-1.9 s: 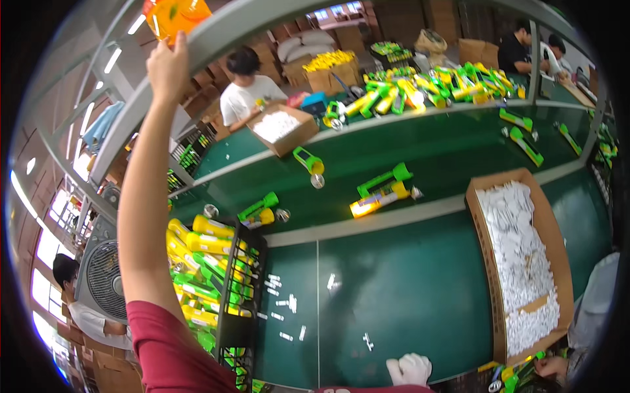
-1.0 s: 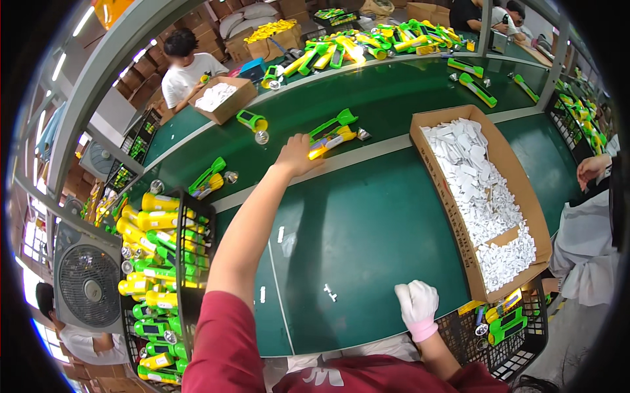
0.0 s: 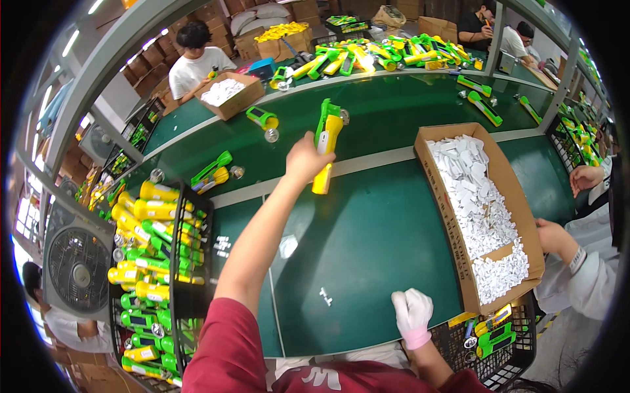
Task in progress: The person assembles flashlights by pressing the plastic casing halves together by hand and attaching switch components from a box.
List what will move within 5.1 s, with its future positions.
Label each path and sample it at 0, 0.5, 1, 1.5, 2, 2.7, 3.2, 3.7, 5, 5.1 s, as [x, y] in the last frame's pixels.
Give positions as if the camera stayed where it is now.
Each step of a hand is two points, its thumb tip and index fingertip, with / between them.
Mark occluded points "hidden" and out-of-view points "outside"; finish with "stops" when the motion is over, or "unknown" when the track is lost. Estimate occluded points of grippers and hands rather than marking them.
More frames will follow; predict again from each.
yellow and green flashlight casing: [326, 147] [289, 258] [293, 276] [307, 279] [313, 263] [317, 228] [322, 232] [336, 241] [342, 258] [343, 252]
left hand: [330, 155]/[314, 144] [309, 247]/[294, 243] [289, 266]/[297, 258] [316, 276]/[321, 267] [319, 264]/[328, 251] [323, 233]/[331, 221] [323, 237]/[330, 220] [342, 252]/[343, 230] [350, 254]/[352, 235] [351, 254]/[354, 234]
right hand: [397, 295]/[405, 306] [312, 288]/[326, 261] [314, 295]/[320, 271] [324, 295]/[333, 267] [327, 276]/[334, 250] [329, 243]/[339, 217] [334, 244]/[343, 220] [345, 232]/[347, 223] [347, 204]/[351, 199] [351, 198]/[360, 194]

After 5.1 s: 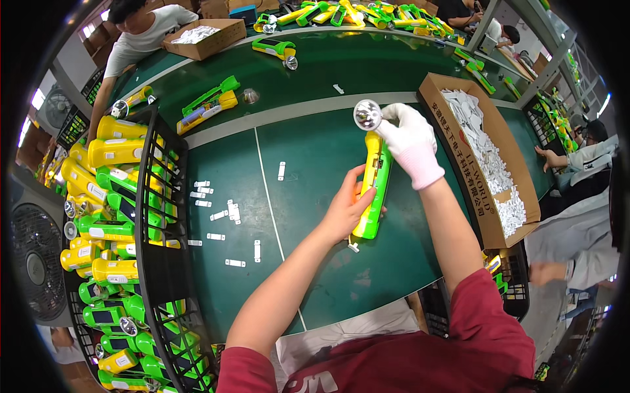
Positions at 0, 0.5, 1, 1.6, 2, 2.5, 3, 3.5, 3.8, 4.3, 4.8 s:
yellow and green flashlight casing: [372, 185] [374, 181] [357, 172] [365, 170] [367, 172] [365, 170] [373, 171] [356, 162] [346, 164] stops
left hand: [377, 189]/[374, 169] [377, 189]/[370, 165] [358, 175]/[353, 160] [358, 176]/[354, 156] [360, 178]/[357, 158] [362, 178]/[357, 156] [365, 177]/[361, 150] [342, 166]/[364, 166] [336, 168]/[359, 165] [335, 165]/[357, 163] [339, 169]/[354, 164]
right hand: [378, 124]/[384, 123] [377, 118]/[381, 118] [381, 149]/[387, 147] [365, 173]/[384, 140] [368, 173]/[387, 142] [365, 175]/[385, 142] [370, 173]/[382, 146] [477, 117]/[476, 117] [466, 118]/[465, 116] [478, 113]/[482, 114] [388, 155]/[382, 163]

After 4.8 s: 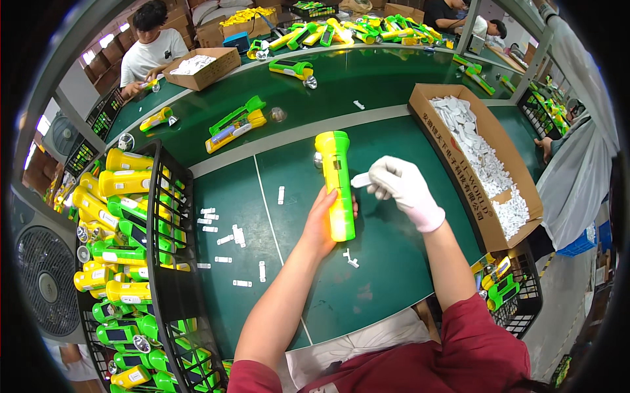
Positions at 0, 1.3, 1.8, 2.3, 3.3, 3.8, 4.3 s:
yellow and green flashlight casing: [337, 186] [351, 194] [357, 198] [358, 198] [356, 213] [359, 215] [361, 218]
white oval cover plate: [361, 180] [372, 181] [372, 181] [369, 185] [360, 200] [366, 206] [369, 209]
left hand: [331, 189]/[346, 183] [356, 206]/[358, 195] [365, 208]/[362, 191] [362, 207]/[364, 194] [366, 210]/[361, 204] [369, 217]/[367, 200] [372, 221]/[370, 201]
right hand: [375, 171]/[371, 180] [377, 189]/[371, 170] [374, 182]/[374, 168] [371, 187]/[371, 172] [369, 192]/[373, 166] [376, 188]/[370, 171] [378, 192]/[371, 178]

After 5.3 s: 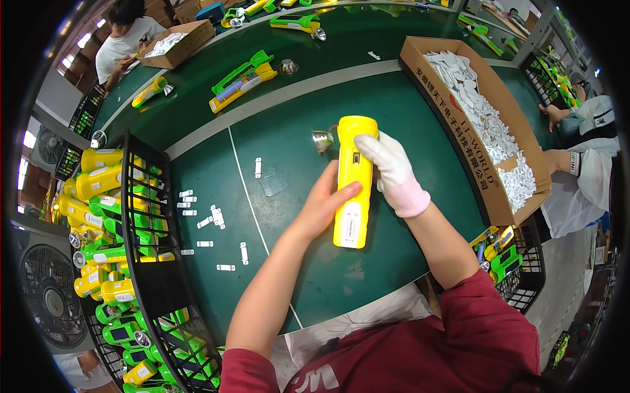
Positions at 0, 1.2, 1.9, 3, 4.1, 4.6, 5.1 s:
yellow and green flashlight casing: [354, 181] [330, 167] [330, 166] [333, 169] [324, 167] [339, 175] [344, 179]
small white switch button: hidden hidden [334, 156] [346, 173] hidden [352, 159] [356, 163]
left hand: [361, 184]/[355, 167] [315, 156]/[344, 155] [331, 164]/[340, 159] [356, 181]/[346, 160] [336, 176]/[334, 156] [344, 186]/[350, 162] [352, 192]/[355, 166]
right hand: [359, 141]/[349, 139] [491, 140]/[490, 133] [348, 165]/[345, 161] [357, 171]/[352, 165] [353, 173]/[346, 166] [359, 160]/[353, 155] [363, 162]/[358, 157]

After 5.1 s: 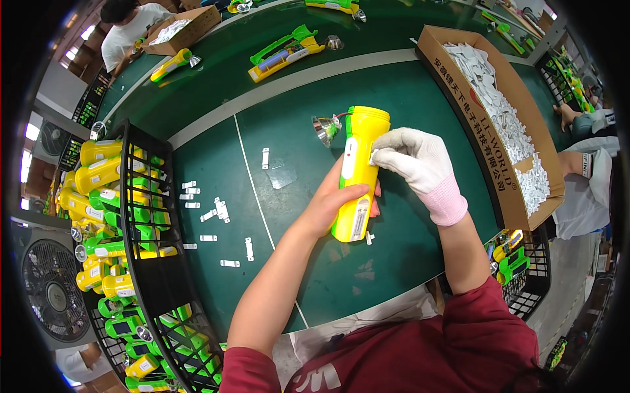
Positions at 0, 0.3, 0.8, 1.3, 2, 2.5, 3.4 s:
yellow and green flashlight casing: [359, 174] [360, 174] [359, 174] [357, 173] [384, 192] stops
left hand: [368, 189]/[371, 159] [370, 189]/[371, 154] [369, 188]/[371, 156] [364, 188]/[371, 161] [392, 204]/[388, 174] [388, 204]/[383, 166] [393, 216]/[388, 159]
right hand: [381, 156]/[376, 151] [382, 157]/[376, 152] [379, 152]/[384, 134] [369, 153]/[371, 119] [401, 132]/[403, 125] [420, 132]/[418, 115] [414, 122]/[408, 118]

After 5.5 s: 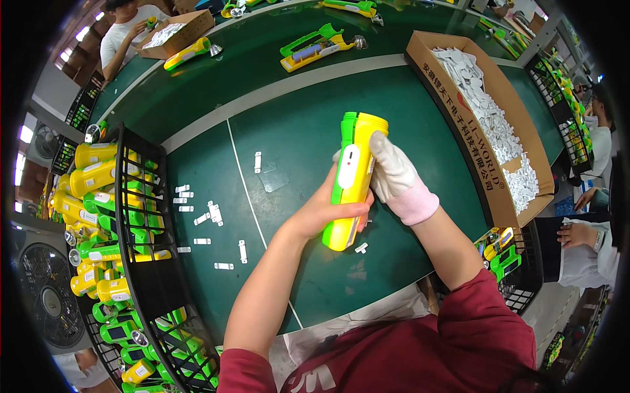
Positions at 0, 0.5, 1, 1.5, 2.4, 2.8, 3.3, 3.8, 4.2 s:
white oval cover plate: hidden hidden [373, 167] [367, 174] [370, 179] [367, 179] [360, 174] [361, 166] hidden
small white switch button: hidden [363, 171] [355, 151] [349, 160] [353, 164] [349, 164] [343, 160] [341, 156] [344, 154]
left hand: [369, 209]/[365, 164] [337, 218]/[368, 199] [335, 175]/[368, 162] [363, 207]/[365, 160] [364, 214]/[370, 167] [362, 215]/[371, 169] [350, 208]/[366, 170] [353, 180]/[357, 155] [355, 176]/[345, 145]
right hand: [378, 133]/[349, 139] [396, 125]/[371, 118] [398, 126]/[390, 118] [386, 134]/[384, 129] [396, 132]/[394, 127] [397, 131]/[393, 131] [394, 120]/[381, 127] [371, 136]/[380, 145] [358, 146]/[357, 157]

